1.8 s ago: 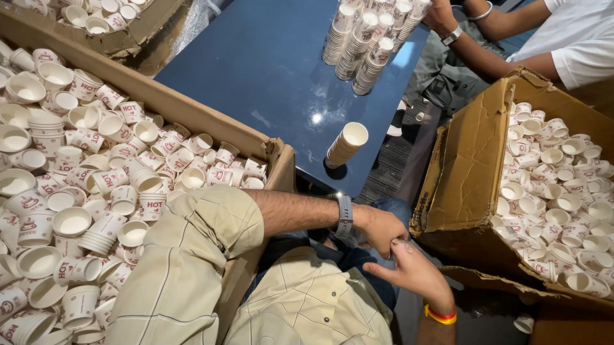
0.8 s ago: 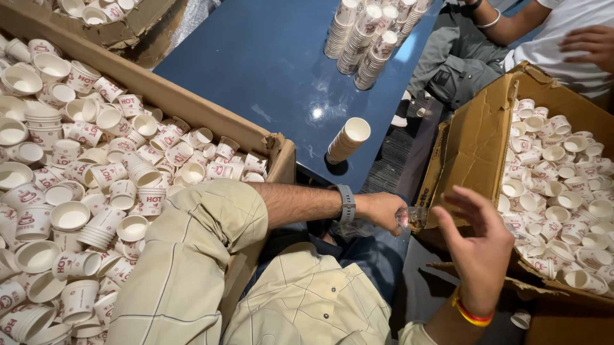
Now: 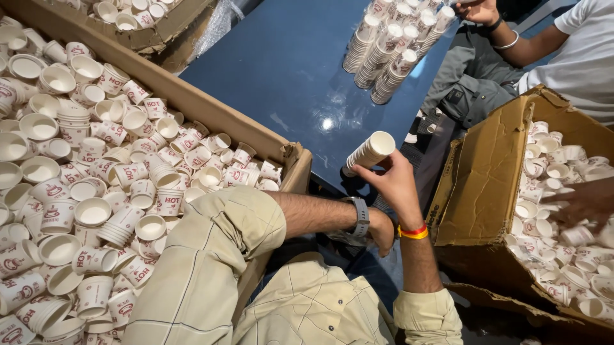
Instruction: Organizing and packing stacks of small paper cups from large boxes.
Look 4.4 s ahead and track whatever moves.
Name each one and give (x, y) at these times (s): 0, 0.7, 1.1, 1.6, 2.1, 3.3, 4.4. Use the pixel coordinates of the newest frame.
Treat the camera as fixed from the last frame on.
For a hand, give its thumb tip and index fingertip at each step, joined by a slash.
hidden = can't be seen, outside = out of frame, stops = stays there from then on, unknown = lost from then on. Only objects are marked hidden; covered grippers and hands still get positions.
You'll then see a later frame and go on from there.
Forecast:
tall stack of paper cups: (369, 153) (542, 228) (490, 222) (485, 212) (470, 206) (459, 170) (457, 195)
clear plastic sleeve: (432, 228) (445, 225) (437, 215) (436, 211) (430, 208) (417, 236) (435, 206)
left hand: (381, 256)/(369, 246) (444, 238)/(456, 213) (444, 238)/(453, 207) (450, 235)/(453, 205) (446, 231)/(450, 207) (456, 169)/(462, 180) (446, 195)/(461, 163)
right hand: (356, 168)/(369, 147) (516, 224)/(575, 211) (466, 225)/(498, 202) (461, 214)/(496, 196) (448, 213)/(471, 201) (444, 212)/(453, 208) (466, 216)/(473, 212)

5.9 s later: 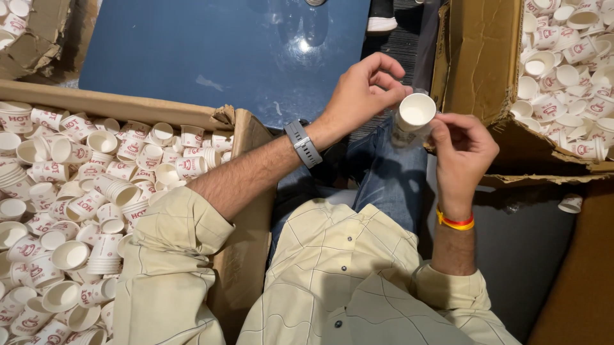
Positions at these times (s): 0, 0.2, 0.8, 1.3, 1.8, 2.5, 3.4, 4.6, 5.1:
tall stack of paper cups: (413, 119) (407, 122) (387, 142) (396, 148) (378, 145) (368, 143) (419, 78) outside outside
clear plastic sleeve: (409, 129) (403, 130) (387, 143) (399, 145) (382, 141) (370, 142) (419, 78) outside outside
left hand: (408, 90)/(399, 76) (407, 94)/(400, 81) (412, 116)/(412, 98) (419, 139)/(425, 116) (410, 100)/(412, 85) (411, 105)/(410, 105) (385, 65)/(374, 83) (362, 148)/(359, 130) outside
right hand: (434, 121)/(438, 121) (426, 130)/(434, 124) (410, 139)/(418, 132) (440, 116)/(459, 97) (410, 130)/(427, 110) (383, 149)/(393, 133) (377, 97)/(400, 70) (309, 96)/(312, 64) (308, 147)/(321, 104)

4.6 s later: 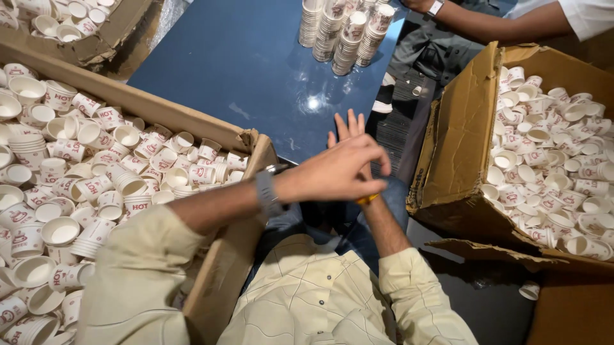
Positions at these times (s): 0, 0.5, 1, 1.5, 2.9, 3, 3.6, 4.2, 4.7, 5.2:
handful of paper cups: hidden hidden outside outside (298, 173) (297, 174) (303, 191) (300, 181) (301, 182) (292, 185)
white printed paper cup: hidden hidden hidden hidden (310, 164) (310, 165) (312, 191) (354, 138) (321, 123) (317, 127)
left hand: (380, 189)/(380, 174) (33, 132)/outside (16, 134)/(1, 153) (58, 114)/(47, 129) (306, 171)/(302, 183) (307, 174)/(302, 185) (312, 193)/(304, 194) (309, 185)/(298, 189) (315, 191)/(297, 190) (309, 176)/(305, 181)
right hand: (334, 139)/(342, 114) (325, 183)/(344, 148) (325, 183)/(343, 149) (323, 183)/(340, 148) (312, 140)/(323, 132) (311, 144)/(321, 133) (315, 208)/(310, 176) (346, 150)/(350, 123) (317, 136)/(324, 126) (315, 185)/(309, 155)

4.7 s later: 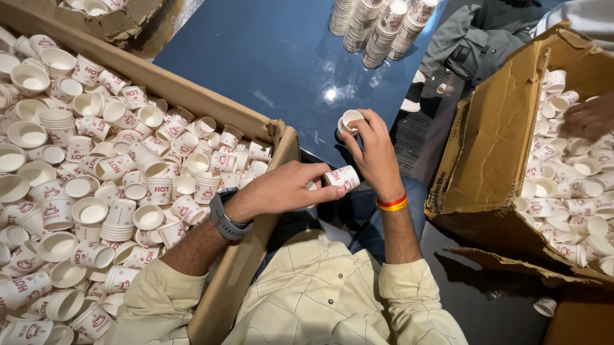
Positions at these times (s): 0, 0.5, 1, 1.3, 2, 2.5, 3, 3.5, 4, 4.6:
handful of paper cups: (326, 182) (316, 185) (319, 180) (322, 190) (319, 190) (312, 200) (324, 189) hidden hidden hidden
white printed paper cup: (342, 179) (341, 168) (356, 122) (351, 141) (351, 141) (351, 141) (351, 141) hidden hidden hidden
white printed paper cup: hidden hidden hidden hidden (326, 187) (334, 193) (367, 128) (353, 135) (353, 135) hidden
white printed paper cup: hidden hidden hidden hidden hidden hidden (324, 189) (323, 175) (341, 153) (353, 138)
left hand: (340, 193)/(320, 189) (336, 178)/(330, 181) (331, 195)/(327, 154) (336, 206)/(332, 178) (336, 202)/(333, 175) (323, 221)/(335, 179) (333, 204)/(339, 170) (330, 192)/(332, 139) (328, 181)/(326, 133) (328, 191)/(336, 162)
right hand: (345, 134)/(353, 125) (341, 187)/(338, 155) (350, 130)/(360, 125) (347, 154)/(360, 135) (337, 209)/(337, 184) (350, 204)/(355, 181) (376, 141)/(377, 127) (354, 167)/(356, 148) (340, 173)/(343, 163) (344, 152)/(354, 128)

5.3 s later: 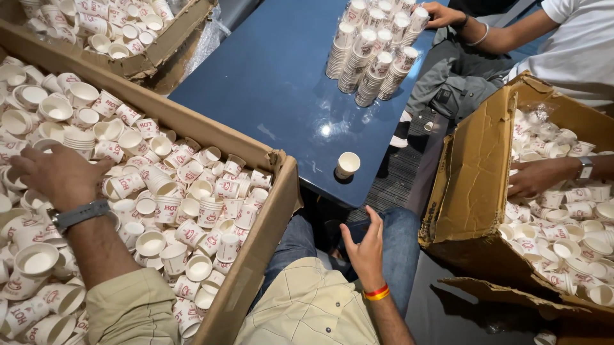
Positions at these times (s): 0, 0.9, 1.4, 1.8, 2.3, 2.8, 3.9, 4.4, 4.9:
short stack of paper cups: (79, 144) (55, 123) (94, 115) (298, 192) (315, 217) (312, 203) (313, 222) (318, 220) (315, 206)
white printed paper cup: hidden hidden (123, 107) (318, 193) (337, 219) (375, 219) (381, 169) (360, 157) (354, 172)
left hand: (111, 167)/(50, 157) (80, 138)/(37, 129) (137, 118)/(105, 105) (323, 217)/(321, 188) (327, 239)/(326, 197) (324, 230)/(325, 189) (322, 238)/(325, 216) (325, 236)/(330, 211) (328, 219)/(328, 200)
right hand: (341, 228)/(369, 208) (336, 234)/(349, 224) (359, 220)/(367, 214) (308, 239)/(329, 208) (318, 230)/(331, 197) (349, 218)/(367, 212) (384, 187)/(384, 180) (365, 171)/(366, 160) (338, 225)/(341, 207)

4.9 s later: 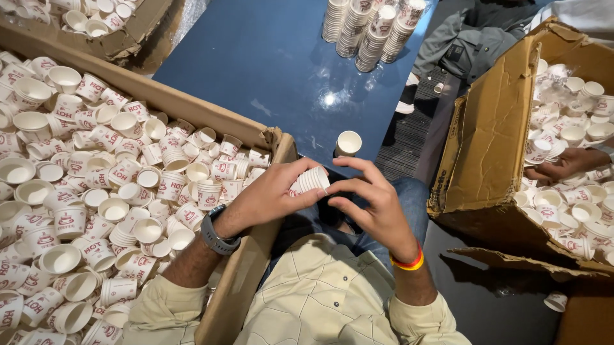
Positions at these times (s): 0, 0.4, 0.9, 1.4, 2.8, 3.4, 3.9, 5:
white printed paper cup: hidden (329, 176) (350, 140) (346, 145) hidden hidden hidden hidden
white printed paper cup: hidden hidden hidden hidden (365, 131) (352, 137) (352, 137) hidden
left hand: (323, 195)/(322, 176) (323, 199)/(321, 177) (322, 198)/(322, 176) (323, 198)/(323, 172) (322, 199)/(326, 159) (319, 196)/(308, 164) (320, 193)/(313, 162) (322, 197)/(320, 156)
right hand: (334, 201)/(336, 182) (347, 187)/(346, 178) (359, 154)/(361, 141) (326, 199)/(324, 187) (375, 148)/(376, 139) (348, 168)/(353, 146) (357, 164)/(359, 155) (377, 145)/(376, 132)

